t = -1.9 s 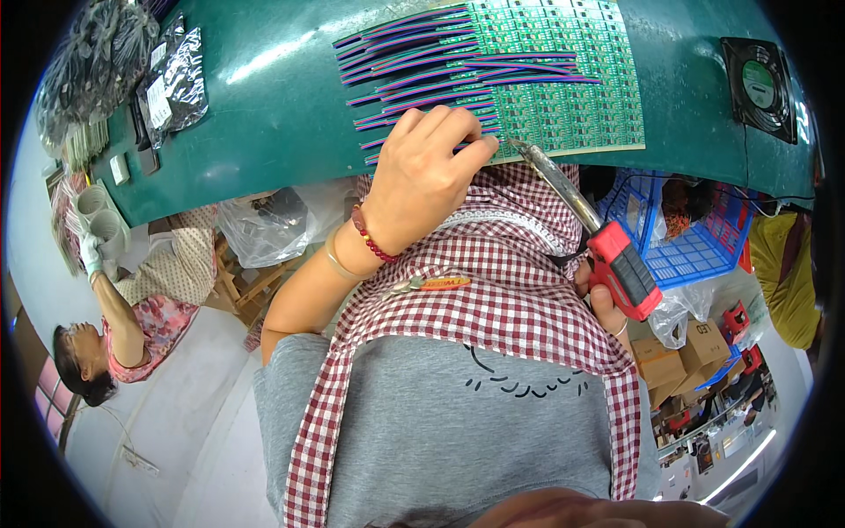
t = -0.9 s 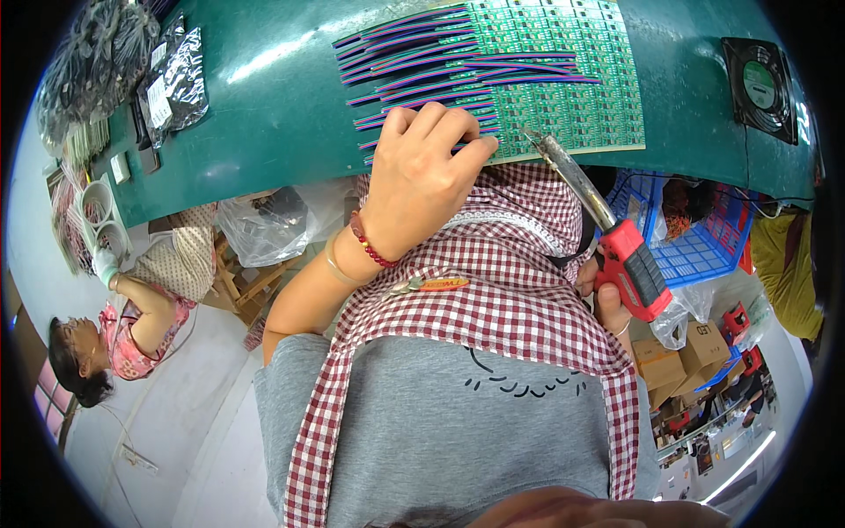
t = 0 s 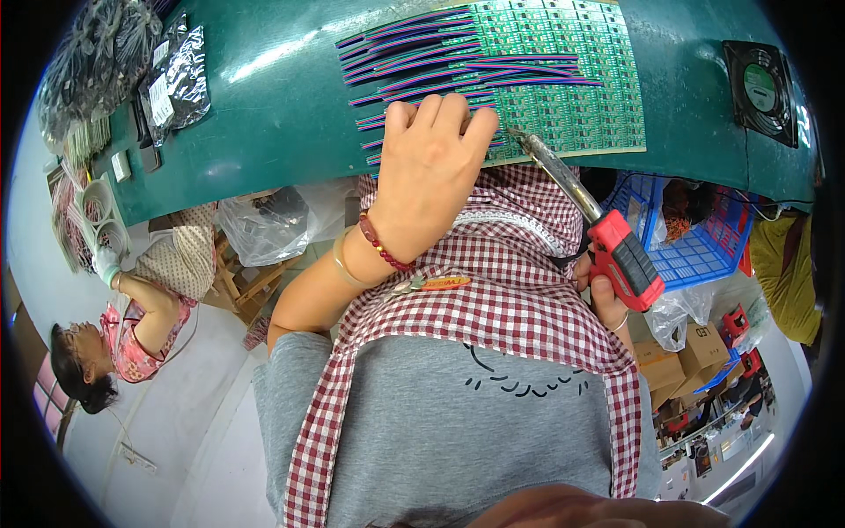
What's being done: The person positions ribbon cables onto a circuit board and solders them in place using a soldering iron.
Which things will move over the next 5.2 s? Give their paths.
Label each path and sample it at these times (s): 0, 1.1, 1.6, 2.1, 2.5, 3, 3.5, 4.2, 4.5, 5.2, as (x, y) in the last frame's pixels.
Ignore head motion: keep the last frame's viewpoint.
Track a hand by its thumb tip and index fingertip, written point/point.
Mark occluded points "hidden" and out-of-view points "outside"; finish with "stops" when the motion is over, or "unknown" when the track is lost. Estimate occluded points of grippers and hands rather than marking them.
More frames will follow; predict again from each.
red soldering gun: (618, 249) (640, 252) (687, 255) (687, 247) (685, 246) (637, 255) (626, 256) (620, 262) stops
multicolored ribbon cable: (494, 140) hidden hidden hidden hidden (377, 150) stops
multicolored ribbon cable: (543, 81) (543, 81) (563, 83) (569, 80) (538, 82) (456, 157) (483, 146) (486, 143) (495, 146) (498, 151)
left hand: (473, 139)/(476, 129) (479, 136)/(484, 133) (540, 85)/(538, 76) (545, 81)/(544, 75) (510, 91)/(518, 81) (462, 173)/(480, 161) (480, 167)/(486, 159) (483, 162)/(485, 156) stops
right hand: (588, 283)/(589, 234) (610, 286)/(603, 228) (662, 282)/(654, 224) (665, 276)/(654, 220) (661, 273)/(655, 220) (614, 291)/(601, 237) (605, 291)/(590, 253) (586, 288)/(582, 274) stops

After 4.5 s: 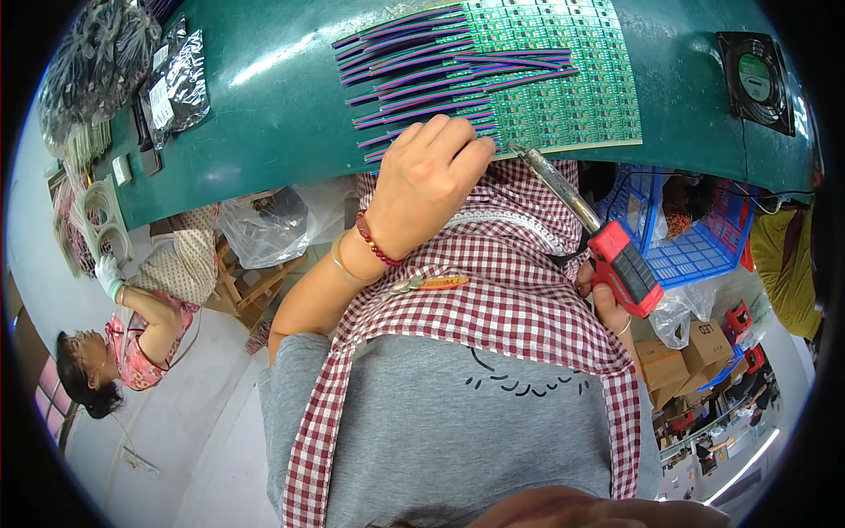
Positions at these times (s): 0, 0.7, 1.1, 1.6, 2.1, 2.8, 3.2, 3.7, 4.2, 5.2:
red soldering gun: (618, 257) (620, 260) (613, 256) (621, 264) (614, 260) (616, 262) (619, 265) (663, 254) (800, 270) (805, 275)
right hand: (589, 287)/(585, 270) (588, 289)/(583, 275) (582, 284)/(579, 274) (589, 290)/(586, 274) (581, 288)/(580, 276) (584, 288)/(582, 277) (587, 289)/(581, 277) (640, 287)/(628, 237) (786, 272)/(788, 228) (792, 285)/(791, 238)

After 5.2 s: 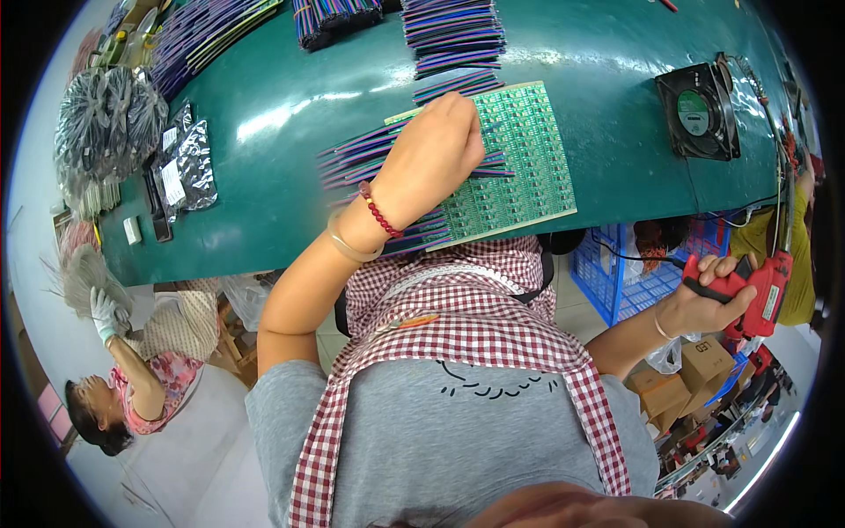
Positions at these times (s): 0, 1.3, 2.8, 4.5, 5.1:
red soldering gun: (768, 281) (580, 200) (574, 202) (581, 209) (577, 209)
multicolored ribbon cable: (475, 96) (438, 111) (447, 109) stops
left hand: (469, 135)/(466, 131) (432, 132)/(437, 122) (433, 129)/(438, 121) stops
right hand: (754, 296)/(750, 251) (549, 235)/(545, 212) (550, 239)/(547, 220) (548, 247)/(548, 224) (549, 247)/(547, 226)

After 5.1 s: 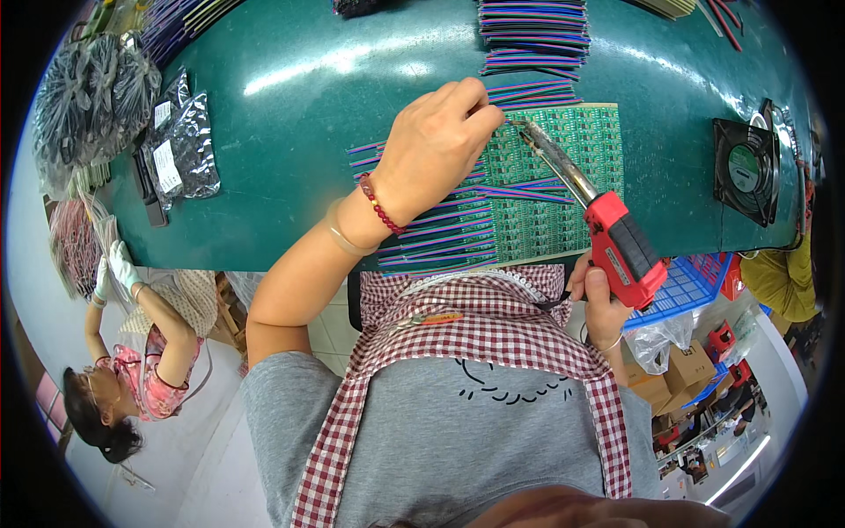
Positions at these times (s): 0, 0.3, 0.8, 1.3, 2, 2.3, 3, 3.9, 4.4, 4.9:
red soldering gun: (617, 236) (645, 240) (686, 231) (697, 239) (647, 244) (617, 245) (599, 246) (601, 252) (596, 252) (601, 258)
green circuit board panel: (528, 185) (528, 185) (523, 188) (510, 196) stops
multicolored ribbon cable: (507, 116) (507, 116) hidden hidden (476, 132) stops
multicolored ribbon cable: hidden hidden hidden (559, 107) (478, 144) (480, 140) (487, 137) stops
left hand: (487, 127)/(493, 120) (489, 126)/(491, 121) (478, 126)/(482, 121) (535, 115)/(533, 106) (457, 150)/(466, 144) (463, 149)/(473, 144) (461, 153)/(475, 145) (467, 148)/(475, 141) unknown
right hand: (584, 271)/(583, 245) (616, 271)/(606, 239) (669, 255)/(647, 220) (682, 265)/(660, 224) (635, 286)/(609, 238) (595, 286)/(584, 241) (570, 284)/(569, 249) (568, 288)/(564, 271) (569, 285)/(566, 279) (566, 294)/(570, 264)

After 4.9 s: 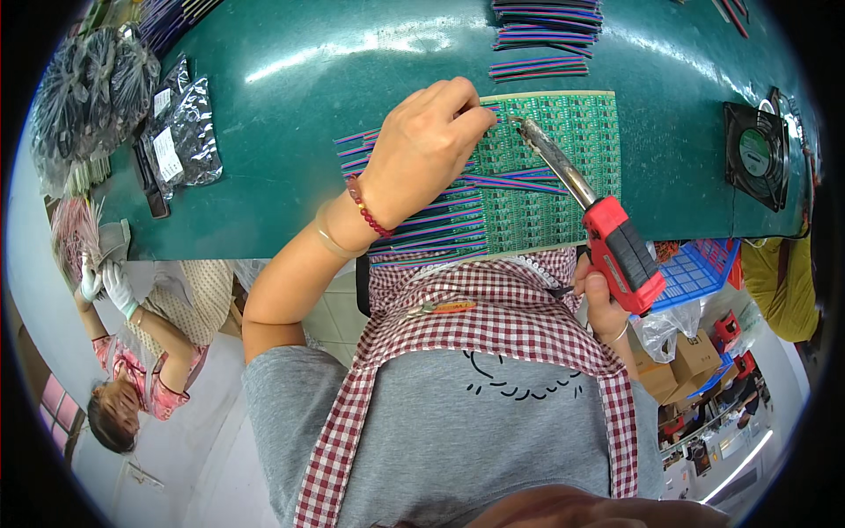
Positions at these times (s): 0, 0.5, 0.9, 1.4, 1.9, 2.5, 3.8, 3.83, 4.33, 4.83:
red soldering gun: (615, 242) (618, 246) (615, 247) (613, 240) (620, 244) (657, 242) (623, 243) (620, 242) (603, 243) (610, 247)
right hand: (581, 278)/(584, 248) (578, 279)/(576, 260) (576, 280)/(576, 262) (582, 274)/(582, 248) (583, 279)/(583, 250) (623, 271)/(624, 231) (594, 283)/(591, 235) (591, 281)/(587, 242) (567, 274)/(569, 254) (573, 277)/(573, 261)

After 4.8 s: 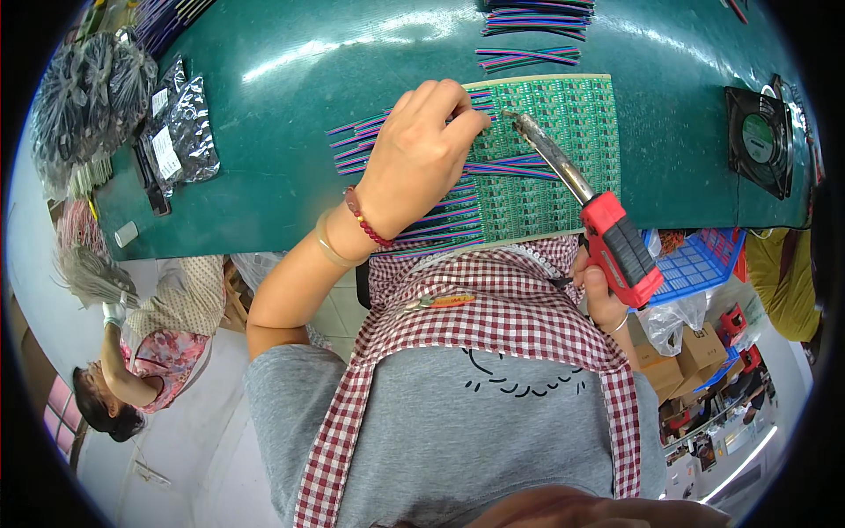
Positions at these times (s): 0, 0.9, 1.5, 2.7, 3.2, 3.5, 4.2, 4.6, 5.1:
red soldering gun: (613, 236) (607, 240) (607, 243) (671, 238) (667, 231) (668, 232) (652, 233) (621, 229) (608, 234)
multicolored ribbon cable: (487, 111) (489, 114) (491, 117) (440, 118) stops
multicolored ribbon cable: hidden hidden hidden (543, 183) (538, 169) (531, 161) (490, 127) stops
right hand: (575, 268)/(575, 251) (571, 268)/(571, 250) (571, 271)/(572, 256) (639, 265)/(637, 218) (638, 261)/(633, 213) (639, 264)/(635, 214) (624, 272)/(612, 219) (597, 268)/(588, 223) (574, 267)/(572, 247)

